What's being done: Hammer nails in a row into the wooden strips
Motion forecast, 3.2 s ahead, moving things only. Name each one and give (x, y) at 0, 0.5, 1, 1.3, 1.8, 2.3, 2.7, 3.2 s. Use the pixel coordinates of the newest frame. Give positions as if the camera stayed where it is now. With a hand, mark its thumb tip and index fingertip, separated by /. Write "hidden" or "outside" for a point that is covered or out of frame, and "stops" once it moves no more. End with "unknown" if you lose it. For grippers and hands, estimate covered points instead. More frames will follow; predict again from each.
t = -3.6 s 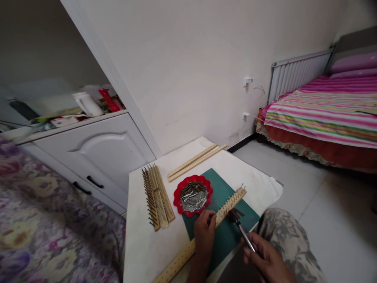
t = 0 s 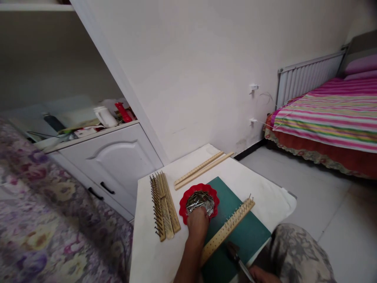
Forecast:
steel nail: hidden hidden (228, 240) (250, 274) (249, 265) (224, 230) stops
left hand: (204, 216)/(206, 218) (202, 216)/(204, 219) (221, 246)/(224, 252) (242, 278)/(246, 281) (246, 260)/(245, 265) (223, 230)/(226, 234) stops

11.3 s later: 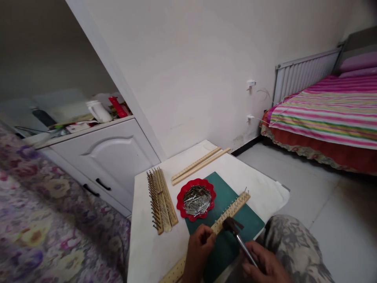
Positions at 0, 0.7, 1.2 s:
claw hammer with metal shaft: (243, 244) (246, 230) (252, 229)
left hand: (214, 236)/(212, 241) (236, 263)/(236, 265) (236, 253)/(235, 252)
right hand: (243, 266)/(241, 261) (240, 242)/(241, 235) (243, 240)/(246, 231)

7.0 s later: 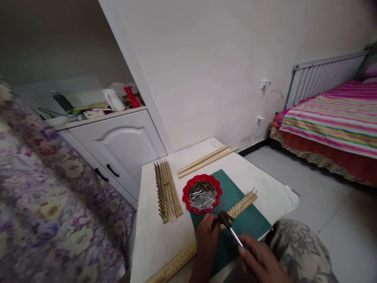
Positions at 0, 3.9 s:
claw hammer with metal shaft: (235, 236) (248, 255)
right hand: (238, 246)/(239, 258) (250, 267)/(253, 280)

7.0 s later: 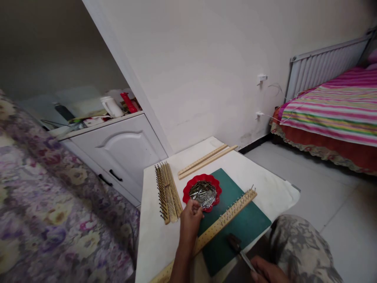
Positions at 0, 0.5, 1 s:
steel nail: (201, 208) (209, 212) (214, 228)
left hand: (202, 207)/(200, 208) (209, 215)/(209, 215) (213, 228)/(212, 226)

